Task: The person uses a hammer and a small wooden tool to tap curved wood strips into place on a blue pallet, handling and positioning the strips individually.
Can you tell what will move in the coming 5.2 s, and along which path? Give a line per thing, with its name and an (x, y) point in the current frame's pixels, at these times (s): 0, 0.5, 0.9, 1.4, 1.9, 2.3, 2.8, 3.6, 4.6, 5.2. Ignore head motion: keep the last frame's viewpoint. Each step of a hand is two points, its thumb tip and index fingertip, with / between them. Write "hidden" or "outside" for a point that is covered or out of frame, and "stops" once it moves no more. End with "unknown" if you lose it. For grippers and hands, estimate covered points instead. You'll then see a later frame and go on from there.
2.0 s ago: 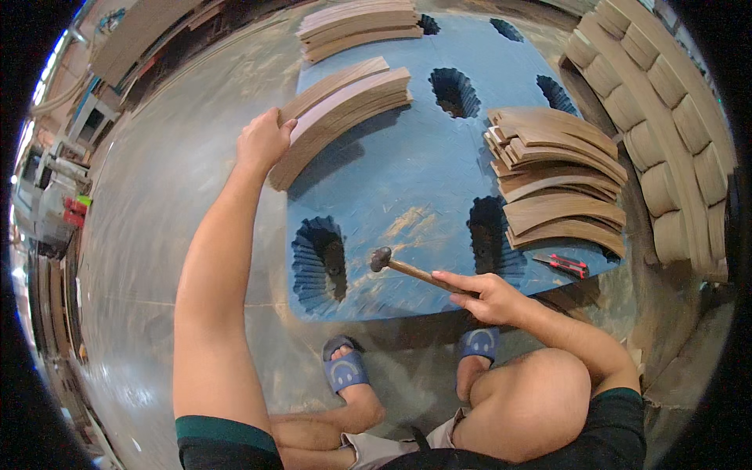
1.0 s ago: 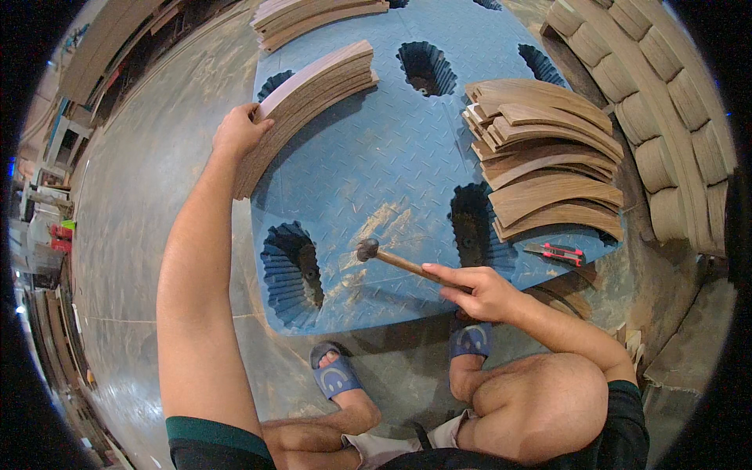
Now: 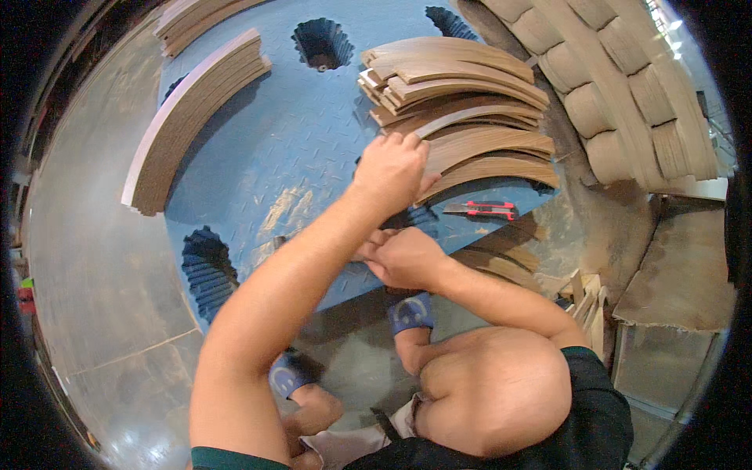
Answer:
wooden-handled hammer: (362, 251) (344, 258) (358, 254) (367, 238) (338, 192) (344, 174) (333, 180) (303, 231) (339, 179) (291, 270)
curved wood strip: hidden (390, 95) (212, 166) (269, 266) (248, 267) (244, 271) (246, 269) stops
left hand: (431, 177)/(424, 146) (393, 147)/(394, 119) (154, 294)/(156, 265) (229, 334)/(237, 319) (214, 327)/(194, 309) (234, 302)/(227, 275) (231, 301)/(231, 274) (243, 309)/(235, 283) (246, 304)/(239, 277) (246, 305)/(240, 277)
right hand: (369, 261)/(355, 245) (370, 268)/(350, 247) (403, 264)/(382, 241) (413, 258)/(395, 237) (368, 213)/(356, 198) (364, 197)/(356, 169) (358, 212)/(343, 183) (356, 239)/(316, 225) (358, 198)/(347, 177) (342, 273)/(305, 269)

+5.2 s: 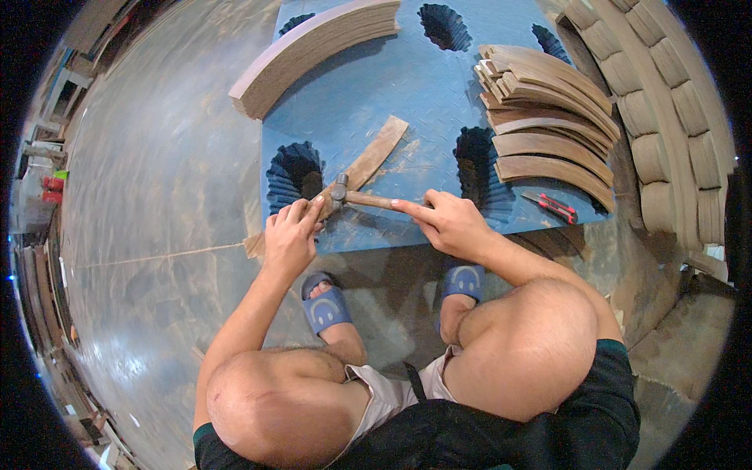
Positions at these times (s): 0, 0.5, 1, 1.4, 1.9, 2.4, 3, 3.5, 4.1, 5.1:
wooden-handled hammer: (378, 201) (431, 142) (460, 115) (409, 155) (438, 127) (440, 124) (384, 189) (409, 164) (436, 143) (371, 208)
right hand: (423, 218)/(393, 203) (461, 181)/(446, 150) (472, 154)/(467, 124) (438, 184)/(421, 158) (455, 142)/(446, 131) (453, 150)/(448, 135) (429, 211)/(403, 191) (439, 190)/(424, 165) (453, 160)/(446, 149) (423, 222)/(394, 209)

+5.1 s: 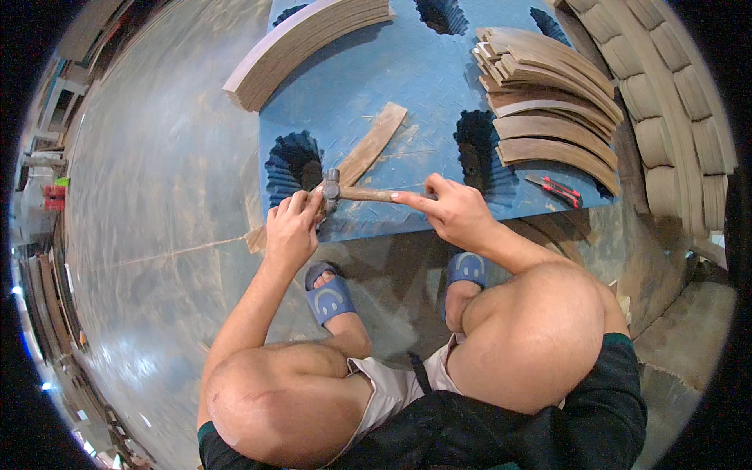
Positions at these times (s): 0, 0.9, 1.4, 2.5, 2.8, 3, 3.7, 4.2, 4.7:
wooden-handled hammer: (374, 195) (419, 144) (423, 147) (452, 155) (463, 153) (473, 138) (447, 136) (429, 117) (427, 116)
curved wood strip: (340, 179) (336, 185) (340, 183) (339, 188) (330, 190) (339, 203) (326, 177) stops
left hand: (312, 220)/(319, 190) (315, 220)/(318, 189) (320, 217)/(323, 187) (321, 195)/(353, 187) (318, 186)/(347, 180) (321, 177)/(337, 152) (336, 186)/(316, 171) (328, 210)/(312, 176) (330, 208)/(315, 174)
right hand: (427, 208)/(397, 195) (456, 170)/(434, 148) (444, 168)/(434, 152) (472, 183)/(464, 160) (482, 182)/(474, 161) (490, 170)/(483, 151) (467, 167)/(459, 141) (443, 140)/(437, 117) (438, 141)/(435, 118)

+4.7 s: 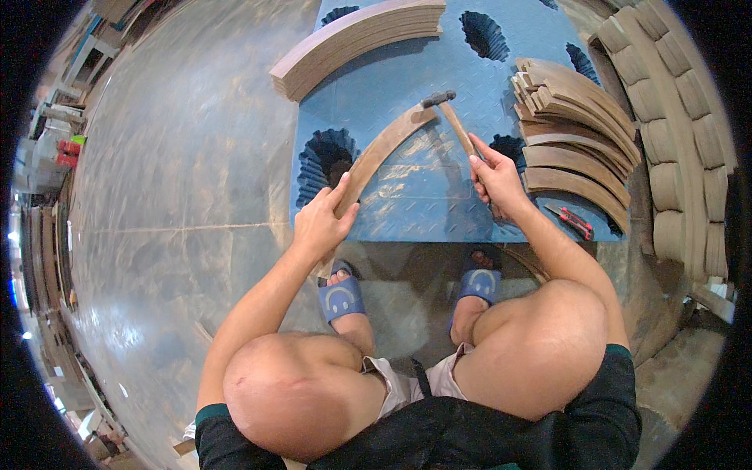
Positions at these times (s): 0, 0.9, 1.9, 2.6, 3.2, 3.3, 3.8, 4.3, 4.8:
wooden-handled hammer: (462, 134) (409, 183) (463, 141) (402, 184) (508, 123) (498, 112) (414, 185) (398, 191) (475, 133)
right hand: (469, 159)/(469, 138) (449, 208)/(424, 185) (467, 158)/(459, 141) (433, 207)/(420, 177) (510, 153)/(511, 129) (508, 147)/(507, 125) (440, 201)/(430, 182) (451, 204)/(423, 185) (489, 152)/(483, 136)

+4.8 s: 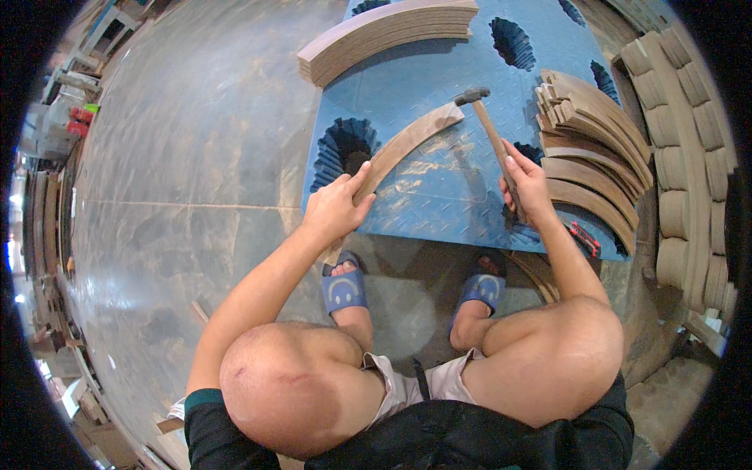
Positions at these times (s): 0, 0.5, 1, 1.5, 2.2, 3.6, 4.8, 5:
wooden-handled hammer: (493, 137) (481, 149) (492, 142) (419, 179) (493, 138) (507, 123) (466, 161) (426, 168)
right hand: (506, 158)/(501, 142) (491, 172)/(486, 158) (494, 163)/(488, 150) (453, 206)/(437, 184) (500, 156)/(493, 144) (513, 154)/(512, 130) (467, 183)/(464, 165) (445, 190)/(438, 173)

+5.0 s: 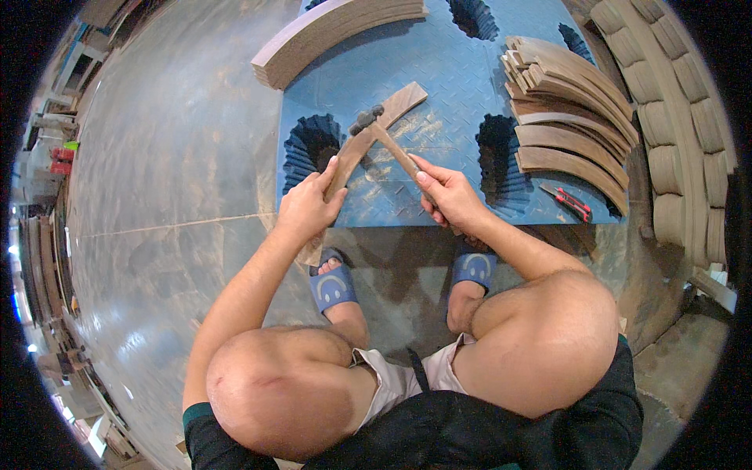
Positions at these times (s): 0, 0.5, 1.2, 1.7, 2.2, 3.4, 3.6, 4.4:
wooden-handled hammer: (398, 153) (394, 160) (455, 111) (466, 107) (392, 186) (389, 71) (274, 154) (270, 228)
curved wood strip: (348, 159) (350, 159) (347, 159) (347, 157) (346, 155) (268, 215) (258, 258) (260, 265)
left hand: (343, 192)/(336, 157) (344, 192)/(337, 155) (342, 190)/(335, 154) (342, 193)/(335, 157) (341, 193)/(334, 157) (263, 250)/(264, 235) (256, 280)/(251, 263) (268, 278)/(260, 266)
right hand: (420, 173)/(412, 156) (420, 187)/(408, 163) (478, 141)/(467, 119) (477, 129)/(471, 116) (431, 181)/(419, 170) (432, 109)/(414, 86) (316, 183)/(303, 159) (303, 237)/(277, 224)

